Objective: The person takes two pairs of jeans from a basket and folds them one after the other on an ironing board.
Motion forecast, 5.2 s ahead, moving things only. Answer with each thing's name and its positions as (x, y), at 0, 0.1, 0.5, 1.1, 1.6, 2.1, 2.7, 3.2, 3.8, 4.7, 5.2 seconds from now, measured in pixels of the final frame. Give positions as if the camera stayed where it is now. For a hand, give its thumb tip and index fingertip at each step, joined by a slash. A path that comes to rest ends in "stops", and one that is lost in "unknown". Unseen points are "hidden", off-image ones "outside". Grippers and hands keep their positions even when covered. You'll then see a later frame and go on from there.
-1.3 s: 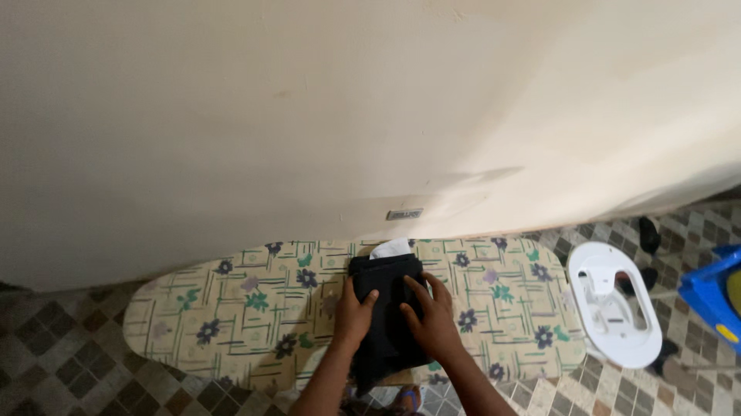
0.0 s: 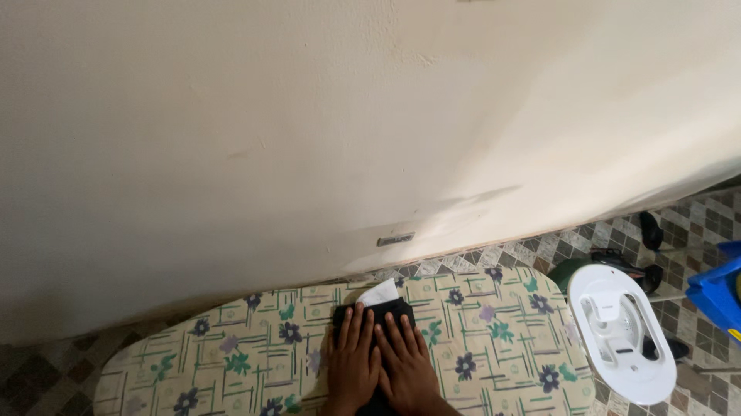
folded black jeans: (375, 352) (376, 349) (374, 344) (359, 382) (357, 381) outside outside outside outside outside outside
left hand: (376, 346)/(368, 312) (376, 347)/(367, 313) (376, 349)/(368, 315) (366, 358)/(364, 325) (352, 351)/(320, 325) (429, 375)/(409, 360) outside (665, 382)/(635, 383) outside/(727, 364) outside outside
right hand: (377, 366)/(380, 325) (377, 367)/(381, 326) (379, 366)/(381, 328) (373, 364)/(377, 327) (391, 358)/(417, 329) outside/(475, 398) outside outside outside outside outside

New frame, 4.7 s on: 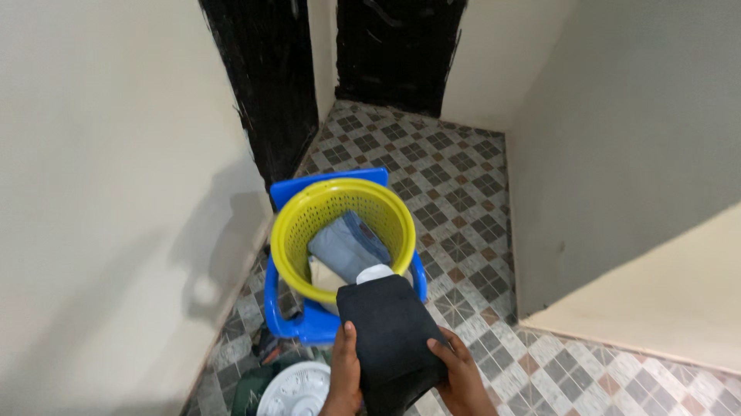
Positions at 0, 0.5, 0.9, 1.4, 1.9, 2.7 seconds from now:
folded black jeans: (390, 335) (353, 260) (355, 248) (355, 248) hidden hidden
left hand: (345, 322)/(349, 322) (324, 272)/(325, 272) (314, 252)/(308, 249) (353, 291)/(379, 274) (467, 335)/(486, 330) outside
right hand: (433, 339)/(433, 330) (395, 275)/(399, 268) (414, 252)/(415, 248) (468, 292)/(439, 277) outside/(583, 395) unknown

